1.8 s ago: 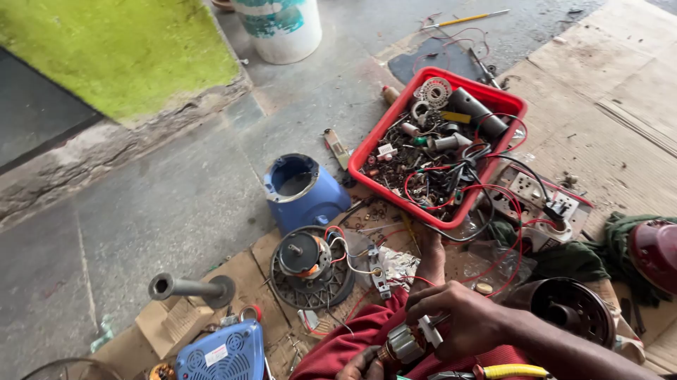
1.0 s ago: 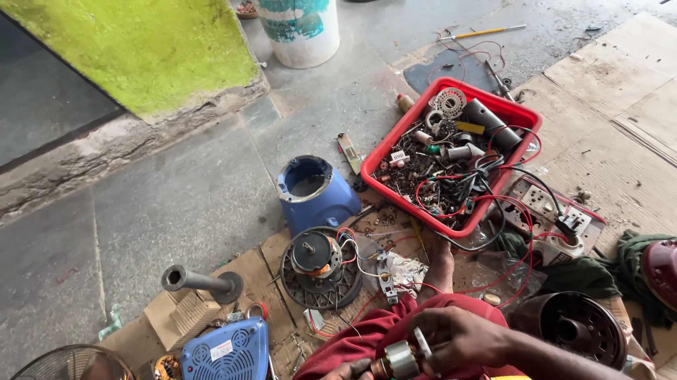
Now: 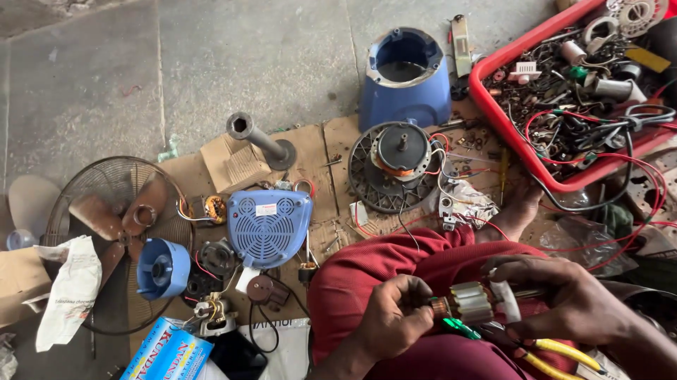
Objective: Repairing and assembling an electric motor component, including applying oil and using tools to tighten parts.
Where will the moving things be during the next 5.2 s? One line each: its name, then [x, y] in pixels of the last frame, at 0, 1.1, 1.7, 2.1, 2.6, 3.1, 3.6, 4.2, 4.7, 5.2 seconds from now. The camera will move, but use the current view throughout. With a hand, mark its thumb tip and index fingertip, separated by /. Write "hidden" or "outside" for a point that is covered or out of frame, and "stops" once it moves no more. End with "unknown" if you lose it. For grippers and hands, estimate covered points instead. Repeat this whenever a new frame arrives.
silver armature with white fan: [473, 302] [516, 284] [506, 206] [500, 220] [455, 221] stops
yellow armature with black fan: [402, 147] [402, 147] [402, 147] [402, 147] [399, 170] [389, 164] [385, 164] [381, 132] [366, 128] [369, 126]
motor stator with copper coils: [403, 160] [403, 160] [403, 160] [403, 160] [390, 177] [385, 174] [381, 175] [392, 151] [379, 142] [382, 141]
left hand: [429, 312]/[428, 297] [421, 304]/[417, 279] [374, 286]/[376, 271] [367, 279]/[367, 267] [364, 234]/[365, 224] [418, 195]/[371, 149] [421, 192]/[367, 150] [415, 165]/[383, 137] [404, 148]/[380, 130] [408, 146]/[375, 140]
right hand: [514, 336]/[493, 281] [558, 309]/[538, 251] [499, 217]/[527, 203] [497, 228]/[524, 219] [412, 194]/[380, 156] [396, 187]/[387, 146] [393, 189]/[384, 142] [512, 231]/[503, 221] [498, 240]/[493, 227] [491, 240]/[487, 228]

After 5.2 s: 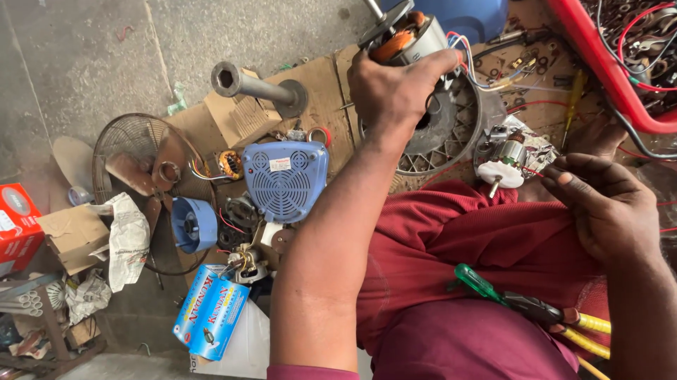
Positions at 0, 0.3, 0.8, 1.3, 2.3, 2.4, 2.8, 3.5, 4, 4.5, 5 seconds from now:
yellow armature with black fan: [388, 25] [383, 33] [387, 30] [389, 26] outside outside [422, 77] hidden hidden outside [510, 151]
motor stator with copper coils: [414, 44] [415, 39] [427, 37] [427, 35] [454, 28] [462, 29] [427, 108] outside outside [452, 16] [435, 36]
left hand: [451, 51]/[404, 41] [457, 43]/[393, 49] [463, 48]/[383, 45] [461, 49]/[382, 46] [499, 54]/[420, 19] [505, 51]/[428, 3] [464, 110]/[386, 53] [445, 105]/[417, 63] [407, 123]/[383, 91] [432, 95]/[394, 47] [394, 132]/[391, 102]
right hand: [569, 179]/[568, 160] [569, 174]/[570, 159] [567, 174]/[570, 157] [567, 172]/[570, 154] [596, 156]/[595, 143] [598, 151]/[604, 134] [587, 107]/[599, 65] outside [398, 30]/[410, 20] [401, 24]/outside [572, 180]/[572, 108]

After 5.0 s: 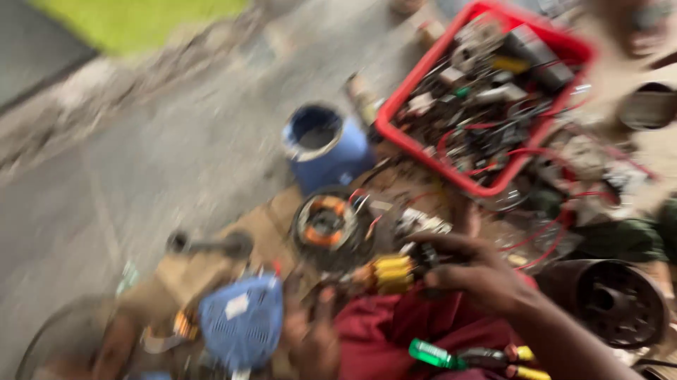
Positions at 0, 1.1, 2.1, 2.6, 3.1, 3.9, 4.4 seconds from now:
yellow armature with black fan: [391, 273] [397, 278] [387, 287] [368, 299] [367, 307] [367, 322] [390, 311]
small brown washer: hidden hidden hidden hidden hidden [324, 353] [354, 323]
left hand: [324, 287]/[315, 268] [355, 293]/[349, 269] [341, 294]/[339, 273] [320, 303]/[320, 285] [327, 347]/[317, 331] [324, 367]/[296, 346] [352, 334]/[328, 306]
right hand: [433, 277]/[414, 238] [436, 296]/[425, 252] [430, 292]/[411, 261] [412, 305]/[396, 271] [305, 302]/[278, 288] [401, 276]/[364, 280] [421, 272]/[388, 282]

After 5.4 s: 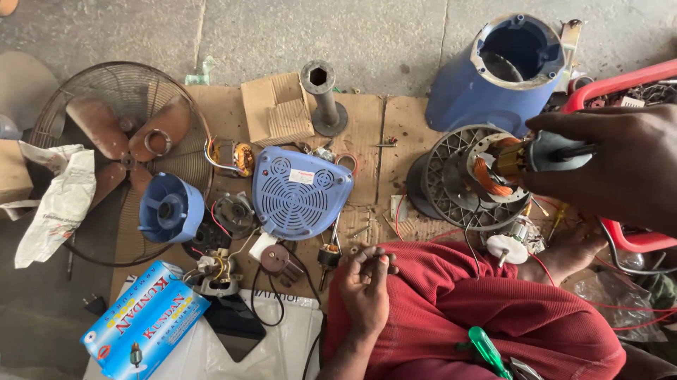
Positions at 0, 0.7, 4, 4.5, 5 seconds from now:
yellow armature with black fan: [520, 159] [592, 210] [459, 166] [473, 158] [496, 165]
left hand: [383, 261]/[379, 250] [444, 301]/[437, 269] [450, 210]/[428, 196] [480, 172]/[462, 155] [470, 166]/[459, 164]
right hand: [526, 183]/[540, 124] [572, 243]/[580, 152] unknown

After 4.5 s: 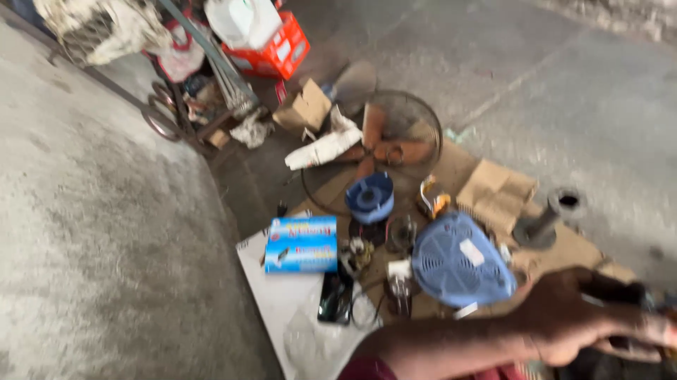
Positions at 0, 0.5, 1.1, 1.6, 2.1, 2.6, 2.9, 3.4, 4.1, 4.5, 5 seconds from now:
yellow armature with black fan: [658, 315] outside outside outside outside outside outside outside outside outside outside
left hand: [655, 323]/[648, 310] [649, 301]/[639, 303] [656, 317]/[638, 311] [670, 323]/[650, 315] outside outside outside outside outside outside/[647, 352] outside

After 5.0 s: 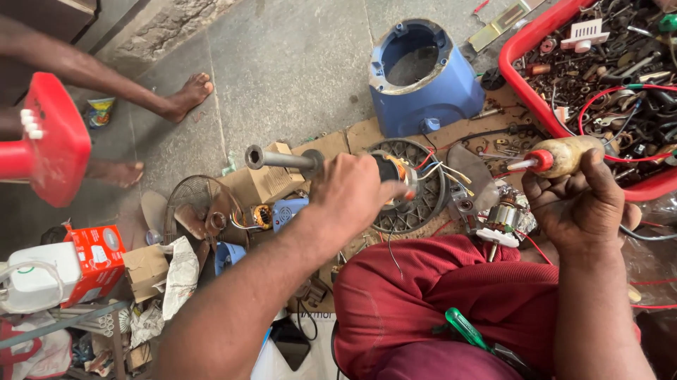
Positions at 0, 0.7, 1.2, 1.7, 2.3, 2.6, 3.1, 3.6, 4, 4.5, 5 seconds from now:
yellow armature with black fan: [387, 174] [386, 182] [397, 172] [397, 175] [386, 190] [382, 185] [371, 171] [383, 188] [382, 194] stops
oil bottle with red cap: [565, 156] [570, 153] [570, 155] [567, 161] [549, 174] [545, 173] [548, 169] [561, 166] [582, 168] [588, 171] [591, 171]
left hand: [406, 198]/[374, 165] [384, 163]/[362, 187] [379, 176]/[383, 179] [379, 178]/[381, 183] [379, 189]/[369, 185] [378, 178]/[357, 190] [371, 174]/[355, 164] [374, 191]/[370, 191] [404, 242]/[350, 175] [416, 212]/[374, 190] [409, 209]/[359, 176]
right hand: [597, 157]/[577, 147] [600, 159]/[585, 150] [577, 150]/[577, 154] [599, 161]/[577, 147] [583, 177]/[550, 165] [578, 175]/[545, 164] [584, 175]/[556, 162] [598, 180]/[581, 174] [623, 167]/[589, 155] [628, 168]/[594, 156] [629, 172]/[599, 156]

